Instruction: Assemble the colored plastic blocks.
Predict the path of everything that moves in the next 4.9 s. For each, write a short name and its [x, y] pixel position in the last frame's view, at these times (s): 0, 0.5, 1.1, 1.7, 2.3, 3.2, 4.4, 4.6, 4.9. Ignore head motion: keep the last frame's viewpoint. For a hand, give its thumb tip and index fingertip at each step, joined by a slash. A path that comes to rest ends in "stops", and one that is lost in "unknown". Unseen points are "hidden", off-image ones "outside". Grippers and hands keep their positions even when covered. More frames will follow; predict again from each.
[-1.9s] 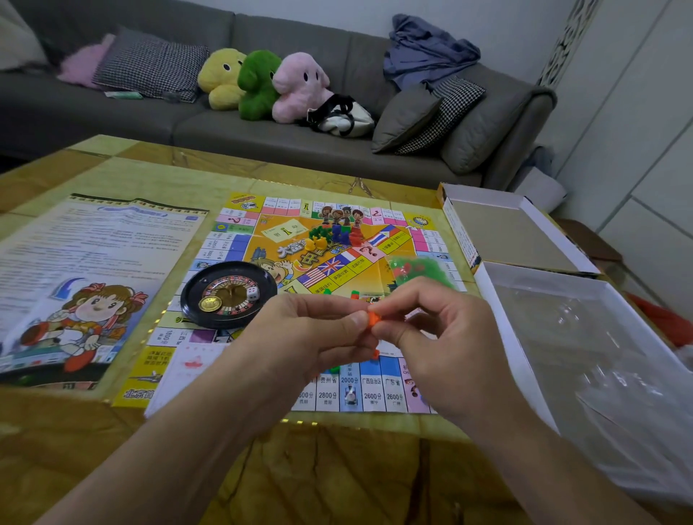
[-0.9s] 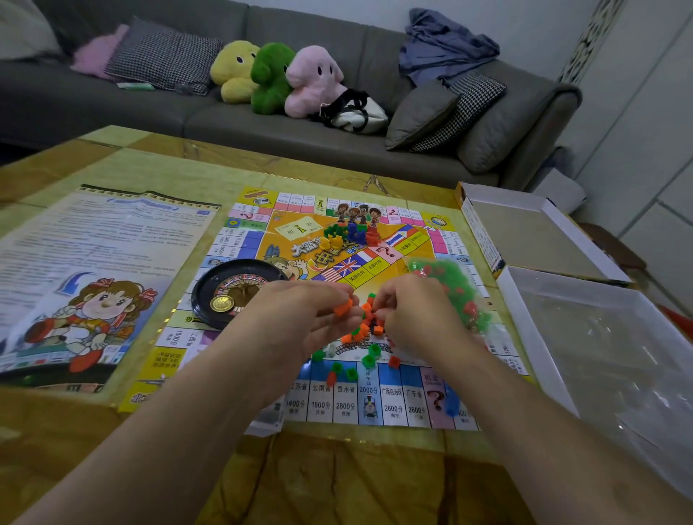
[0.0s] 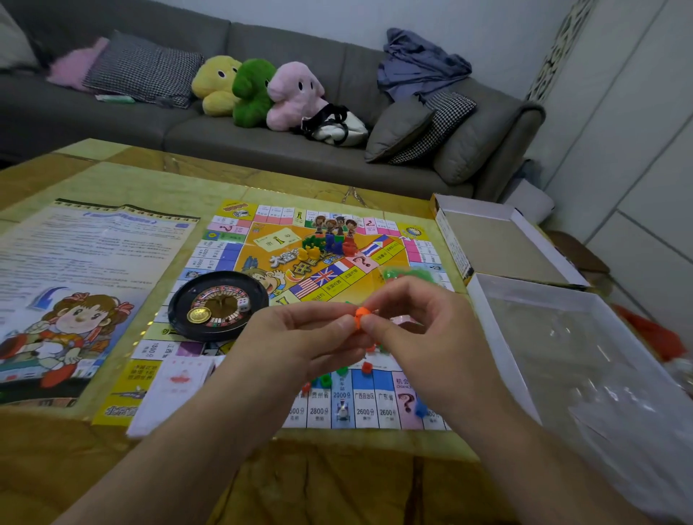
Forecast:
stack of orange plastic blocks: [356, 322] [359, 330] [367, 323] [358, 327] [303, 320] [303, 325] [363, 325] stops
small orange plastic block: [363, 314] [368, 329] [372, 318] hidden hidden hidden hidden hidden hidden
small orange plastic block: hidden hidden hidden hidden hidden [341, 340] [371, 321] [369, 323] [373, 331]
left hand: [352, 330]/[359, 318] [354, 337]/[365, 325] [358, 325]/[370, 318] [355, 324]/[365, 322] [308, 312]/[310, 313] [311, 315]/[315, 316] [361, 337]/[363, 325] stops
right hand: [364, 319]/[368, 312] [363, 343]/[372, 325] [347, 334]/[352, 315] [370, 336]/[344, 310] [359, 328]/[343, 328] [340, 343]/[337, 339] [374, 331]/[368, 321] [372, 333]/[367, 324] [372, 338]/[367, 330]

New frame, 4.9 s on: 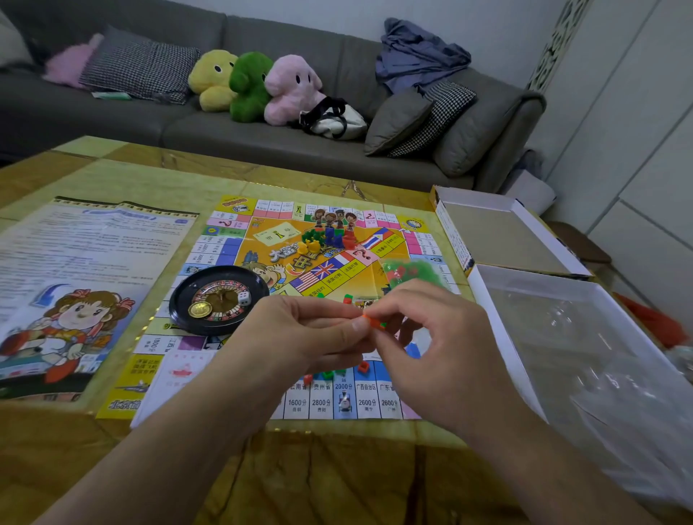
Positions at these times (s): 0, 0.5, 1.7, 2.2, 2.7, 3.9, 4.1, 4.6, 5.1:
stack of orange plastic blocks: [366, 319] [363, 312] [357, 311] [363, 317] [362, 328] [361, 328] [297, 308] hidden hidden
left hand: [363, 330]/[365, 321] [355, 322]/[357, 311] [344, 319]/[355, 307] [353, 321]/[365, 312] [353, 328]/[373, 321] [358, 318]/[375, 324] [301, 308]/[308, 308] [288, 316]/[306, 308] [288, 308]/[307, 302]
right hand: [373, 328]/[368, 320] [366, 321]/[359, 303] [381, 315]/[368, 300] [368, 323]/[373, 313] [364, 337]/[374, 318] [352, 362]/[351, 295] [386, 318]/[378, 288] [357, 314]/[331, 301] [342, 326]/[333, 322]

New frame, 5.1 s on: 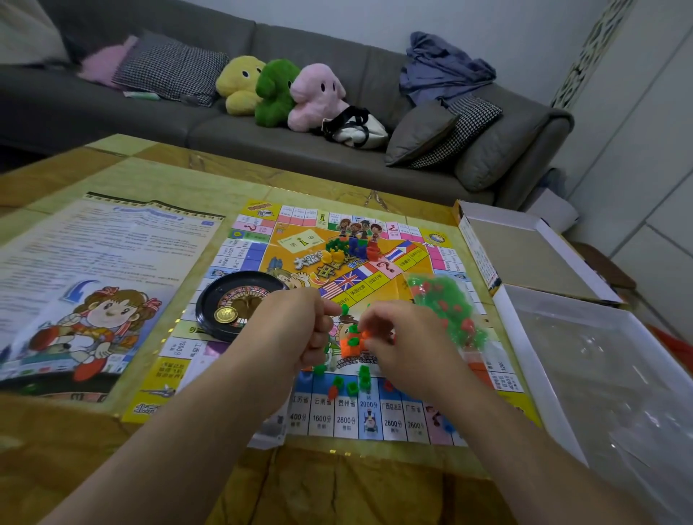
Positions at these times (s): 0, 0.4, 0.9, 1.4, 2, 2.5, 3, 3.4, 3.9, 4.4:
stack of orange plastic blocks: hidden hidden [321, 322] [349, 329] [366, 340] [364, 342] [381, 348] [395, 344] [400, 336] [393, 338]
small orange plastic block: hidden hidden hidden [389, 333] [399, 334] [405, 334] [406, 330] [407, 329] [409, 330] [400, 334]
small orange plastic block: hidden hidden hidden [398, 331] [410, 334] [416, 335] [422, 329] [423, 329] [425, 330] [414, 339]
left hand: [317, 320]/[337, 315] [316, 318]/[335, 313] [330, 321]/[343, 320] [354, 341]/[370, 323] [391, 335]/[397, 348] [405, 336]/[398, 352] [390, 356]/[402, 339] [402, 351]/[412, 355] [400, 346]/[413, 354] [390, 347]/[403, 357]
right hand: [368, 341]/[360, 337] [354, 351]/[352, 346] [346, 348]/[334, 346] [390, 341]/[384, 332] [397, 344]/[398, 327] [406, 346]/[401, 332] [413, 337]/[409, 329] [412, 336]/[409, 324] [414, 337]/[410, 329] [413, 346]/[403, 340]

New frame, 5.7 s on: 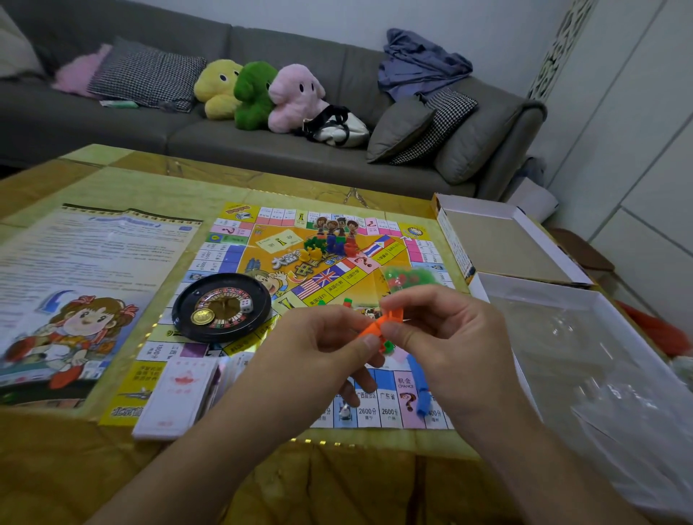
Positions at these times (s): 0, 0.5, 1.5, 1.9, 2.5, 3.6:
stack of orange plastic blocks: [370, 330] [356, 341] [348, 337] [358, 345] [371, 324] [361, 348]
small orange plastic block: [383, 322] [381, 326] [364, 329] [371, 341] hidden hidden
small orange plastic block: [395, 316] [396, 324] [381, 332] [385, 338] [390, 316] hidden
left hand: [369, 338]/[381, 338] [373, 344]/[382, 335] [361, 344]/[367, 326] [356, 358]/[369, 339] [365, 329]/[377, 334] [367, 339]/[372, 349]
right hand: [381, 328]/[384, 304] [377, 339]/[379, 312] [365, 340]/[365, 319] [373, 350]/[368, 326] [394, 312]/[371, 303] [382, 331]/[363, 331]

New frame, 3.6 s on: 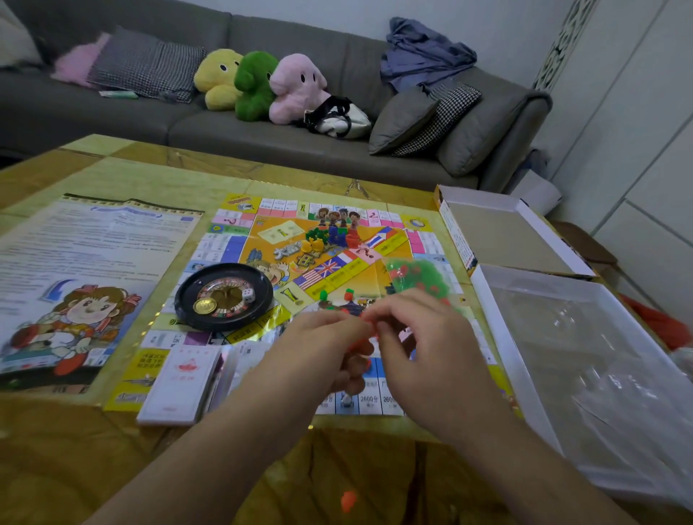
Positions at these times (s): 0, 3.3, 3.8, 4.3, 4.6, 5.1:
stack of orange plastic blocks: [363, 338] hidden [438, 524] outside outside hidden

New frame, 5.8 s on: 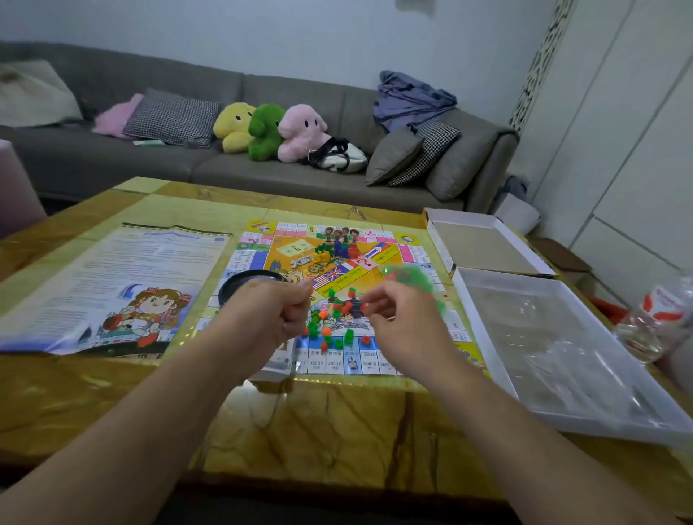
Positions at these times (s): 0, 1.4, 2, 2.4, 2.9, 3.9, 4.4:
stack of orange plastic blocks: hidden [372, 275] [370, 278] [301, 288] [318, 288] [356, 289] [355, 295]
small orange plastic block: [365, 307] [375, 267] [372, 274] hidden hidden hidden hidden
small orange plastic block: hidden hidden hidden hidden [325, 332] [361, 287] [359, 293]
left hand: [313, 289]/[304, 296] [377, 279]/[386, 288] [375, 284]/[389, 290] [322, 269]/[323, 285] [303, 276]/[308, 285] [355, 292]/[363, 303] [354, 298]/[361, 309]
right hand: [377, 315]/[360, 302] [387, 273]/[378, 263] [376, 282]/[376, 274] [364, 284]/[352, 268] [333, 329]/[314, 327] [365, 285]/[357, 284] [356, 294]/[354, 293]

